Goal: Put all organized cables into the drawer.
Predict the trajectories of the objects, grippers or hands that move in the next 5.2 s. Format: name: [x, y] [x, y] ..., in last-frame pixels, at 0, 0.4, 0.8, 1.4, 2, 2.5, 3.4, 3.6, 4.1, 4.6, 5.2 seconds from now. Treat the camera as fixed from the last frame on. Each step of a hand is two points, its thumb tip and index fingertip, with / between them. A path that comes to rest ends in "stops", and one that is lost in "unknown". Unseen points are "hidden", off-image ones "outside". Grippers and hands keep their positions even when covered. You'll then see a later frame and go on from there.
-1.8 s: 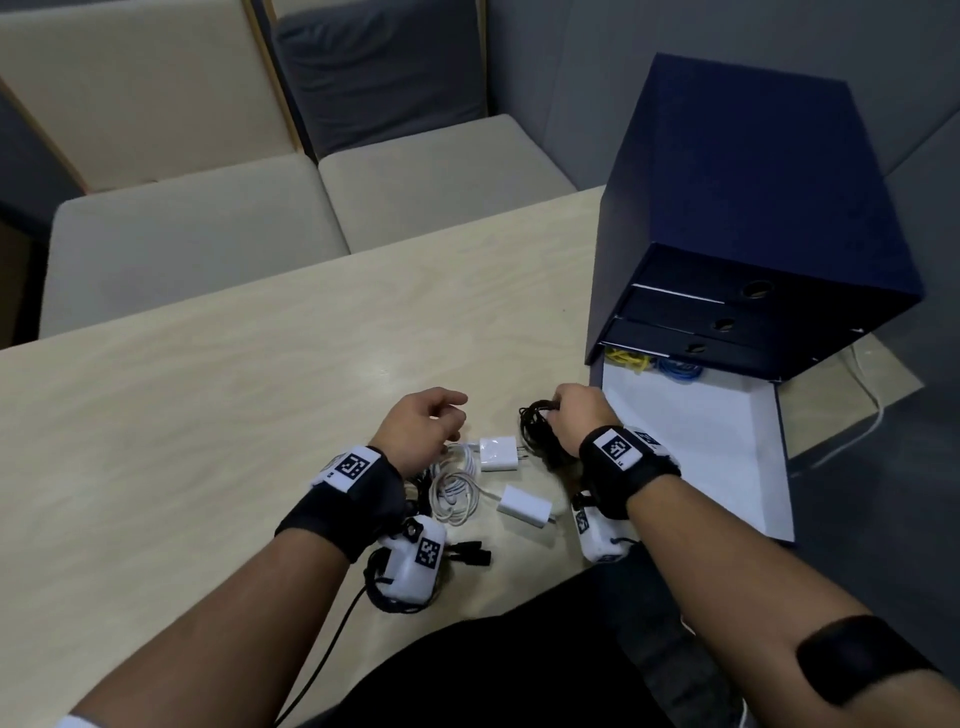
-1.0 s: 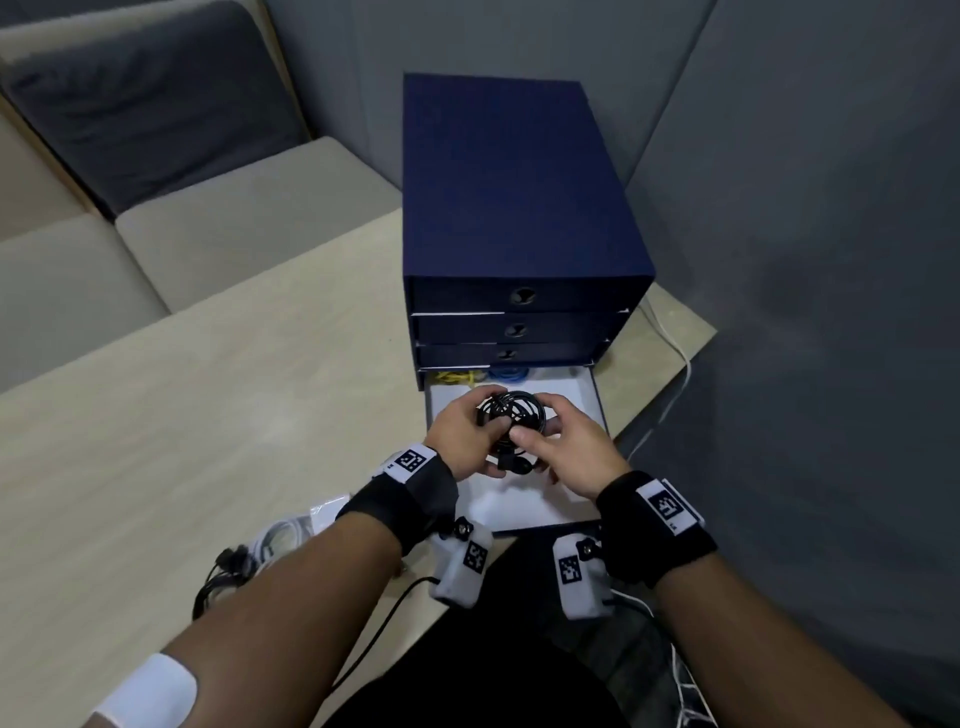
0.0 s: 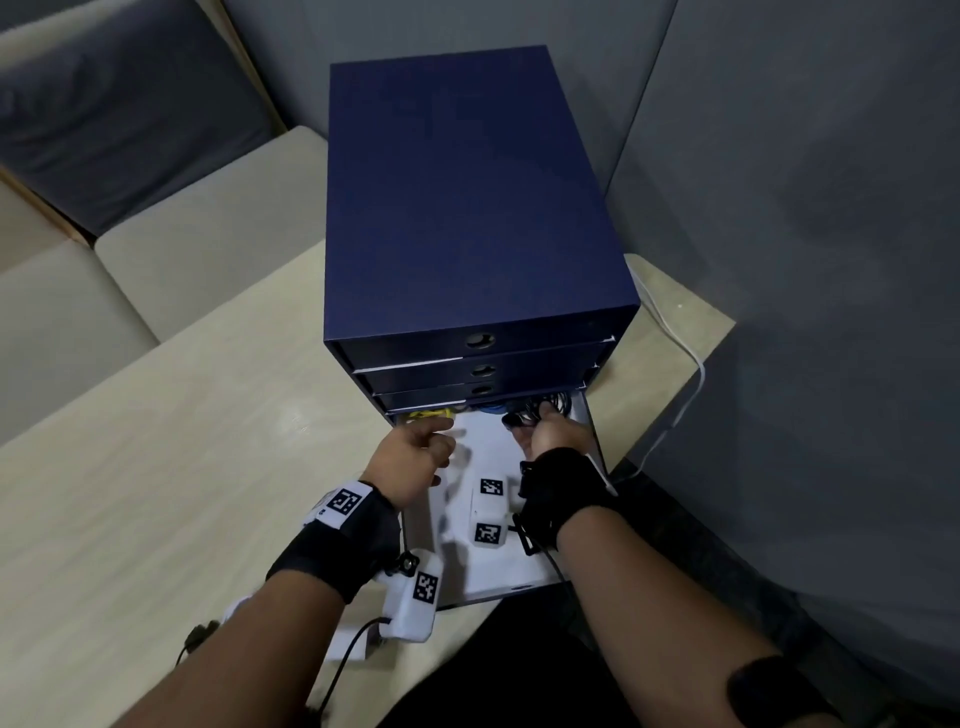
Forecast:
slim white charger with coiled cable: [294, 664] [294, 664] [294, 664] [294, 664] [294, 664] [271, 660] [273, 620] [302, 593] [360, 538] [439, 489] [436, 458]
square white charger with coiled cable: [272, 619] [272, 619] [272, 619] [272, 619] [272, 619] [272, 619] [272, 619] [272, 619] [288, 596] [271, 568] [310, 517]
left hand: [446, 437]/[453, 420] [449, 447]/[459, 432] [442, 447]/[451, 434] [422, 447]/[431, 436] [177, 598]/[187, 574] [194, 675]/[190, 632] [246, 569]/[255, 575] [273, 542]/[285, 552] [269, 614]/[280, 578] [274, 576]/[260, 574] [320, 516]/[306, 525]
right hand: [539, 410]/[535, 415] [533, 426]/[540, 441] [535, 418]/[532, 419] [535, 427]/[543, 417] [292, 569]/[299, 568] [329, 672]/[325, 615] [272, 617]/[271, 587] [302, 597]/[303, 566] [362, 534]/[365, 514] [432, 481]/[454, 478] [418, 448]/[444, 450]

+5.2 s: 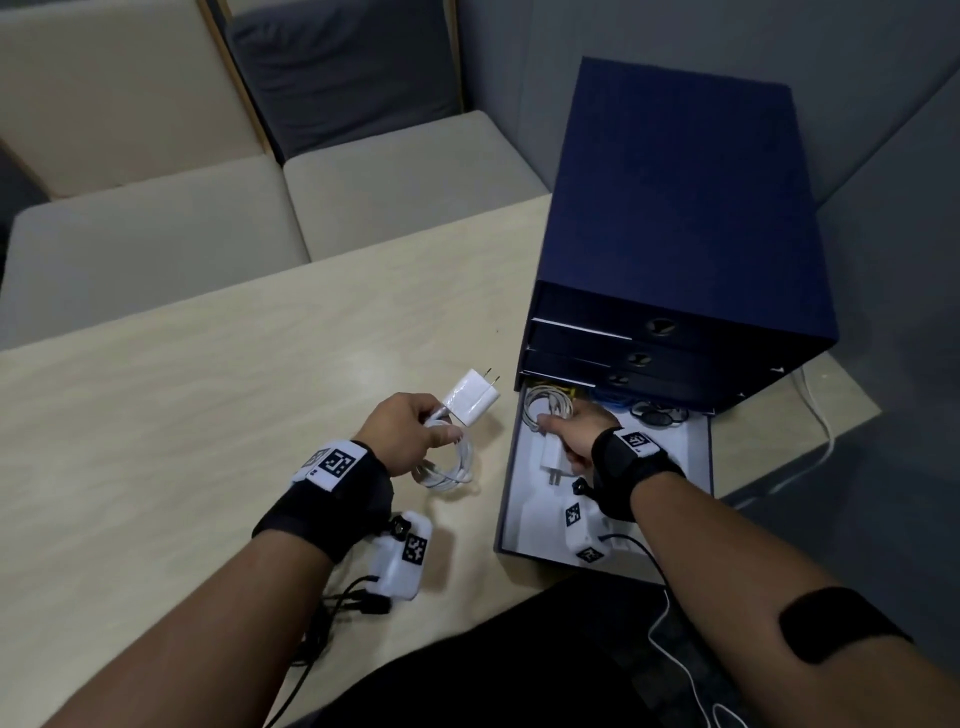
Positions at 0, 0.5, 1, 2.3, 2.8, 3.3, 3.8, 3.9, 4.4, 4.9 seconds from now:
square white charger with coiled cable: [456, 428] [512, 426] [608, 471] [603, 448] stops
large black coiled cable: [330, 527] [330, 527] [330, 527] [330, 527] [333, 524] [342, 489] [592, 477] [634, 487] [648, 479] [646, 472]
left hand: [457, 432]/[447, 434] [517, 429]/[498, 435] [611, 449]/[575, 470] [360, 460]/[367, 445] [283, 559]/[289, 531] [299, 514]/[296, 474] [553, 478]/[552, 454] [579, 478]/[578, 455] [589, 463]/[586, 451] [583, 462]/[579, 450]
right hand: [538, 413]/[556, 425] [584, 395]/[592, 404] [619, 475]/[613, 450] [467, 446]/[469, 443] [311, 535]/[354, 506] [343, 500]/[344, 488] [610, 481]/[625, 465] [647, 480]/[665, 468] [678, 464]/[677, 446] [646, 496]/[641, 446]

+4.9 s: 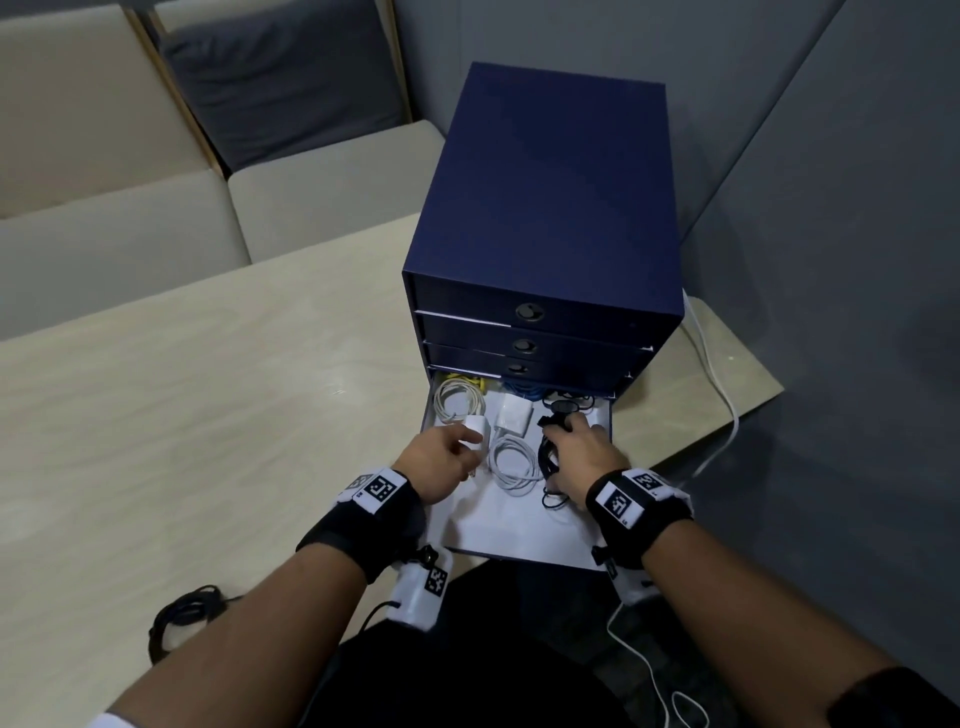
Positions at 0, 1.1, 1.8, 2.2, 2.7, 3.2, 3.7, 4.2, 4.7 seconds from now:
black coiled cable with two plugs: [187, 620] [206, 634] [395, 478] [454, 498] [441, 514] [439, 514] [450, 471] hidden hidden
navy drawer with white interior: [521, 473] [521, 473] [521, 473] [521, 473] [521, 473] [521, 473] [513, 452] [521, 401] [521, 390]
left hand: [478, 449]/[480, 438] [182, 647]/[192, 612] [383, 497]/[364, 472] [434, 469]/[422, 463] [424, 487]/[417, 482] [418, 527]/[421, 517] [427, 480]/[431, 469] [428, 434]/[428, 424] [431, 425]/[433, 415]
right hand: [552, 480]/[549, 433] [264, 599]/[260, 594] [409, 475]/[416, 456] [480, 484]/[475, 471] [476, 497]/[488, 492] [488, 573]/[503, 593] [514, 520]/[512, 535] [522, 422]/[522, 412] [494, 414]/[500, 399]

